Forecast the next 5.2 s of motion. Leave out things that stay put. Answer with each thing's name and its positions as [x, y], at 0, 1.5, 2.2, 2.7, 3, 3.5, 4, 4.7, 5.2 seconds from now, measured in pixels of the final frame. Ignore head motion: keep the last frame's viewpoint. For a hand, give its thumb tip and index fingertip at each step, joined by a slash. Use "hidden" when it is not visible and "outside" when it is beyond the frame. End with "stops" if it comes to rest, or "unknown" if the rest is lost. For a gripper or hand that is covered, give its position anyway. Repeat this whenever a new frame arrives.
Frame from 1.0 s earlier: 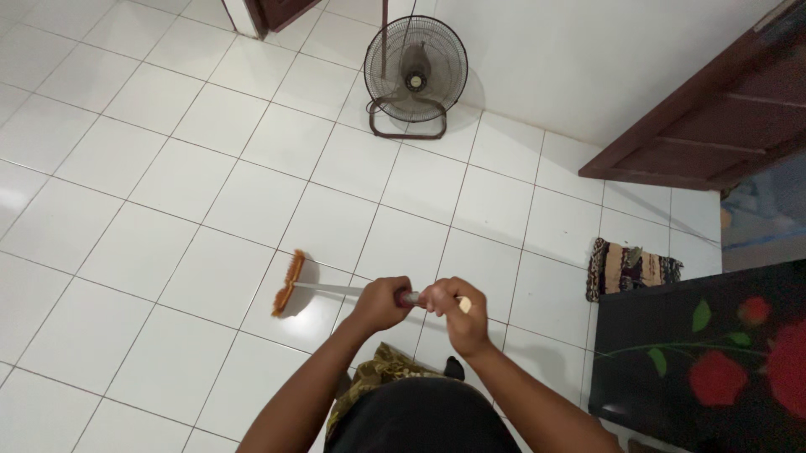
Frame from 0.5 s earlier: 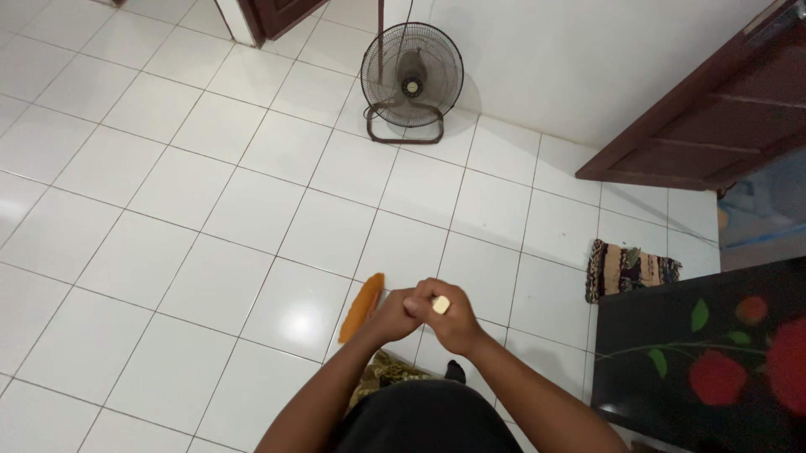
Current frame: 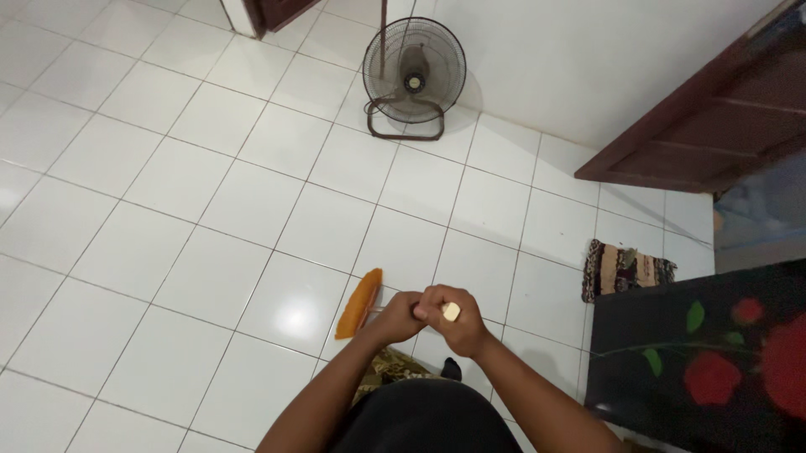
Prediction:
broom with orange bristles: [361, 303] [343, 303] [360, 277] [331, 309] [305, 298] [345, 307] [336, 322] [340, 305] [273, 299]
left hand: [435, 315]/[434, 311] [427, 321]/[420, 317] [453, 317]/[447, 314] [415, 319]/[410, 317] [400, 318]/[396, 314] [458, 317]/[452, 310] [424, 315]/[422, 306] [436, 296]/[431, 286] [368, 310]/[364, 304]
right hand: [420, 311]/[431, 319] [424, 320]/[435, 330] [454, 328]/[469, 345] [420, 322]/[436, 329] [413, 334]/[427, 337] [477, 306]/[491, 321] [424, 303]/[435, 317] [434, 285]/[452, 299] [370, 319]/[376, 322]

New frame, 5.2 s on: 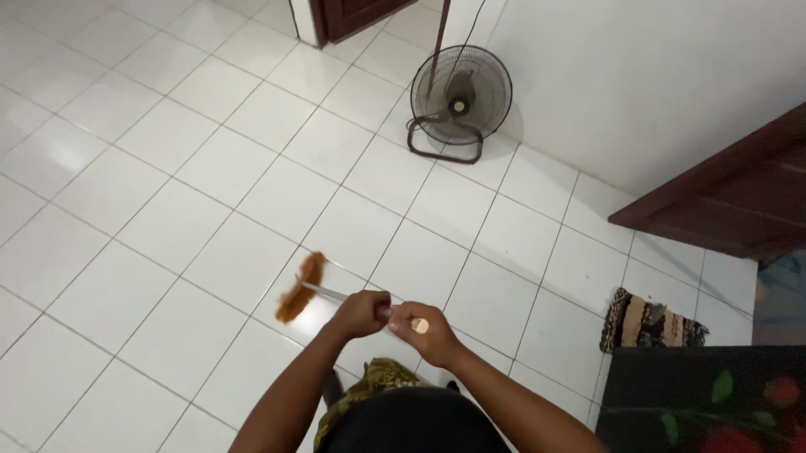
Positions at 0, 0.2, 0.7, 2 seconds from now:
broom with orange bristles: [304, 286] [276, 275] [345, 313] [359, 318]
left hand: [388, 316]/[385, 309] [381, 318]/[376, 314] [436, 331]/[438, 312] [446, 334]/[444, 319]
right hand: [392, 325]/[397, 329] [391, 336]/[404, 344] [440, 331]/[448, 338] [435, 323]/[443, 334]

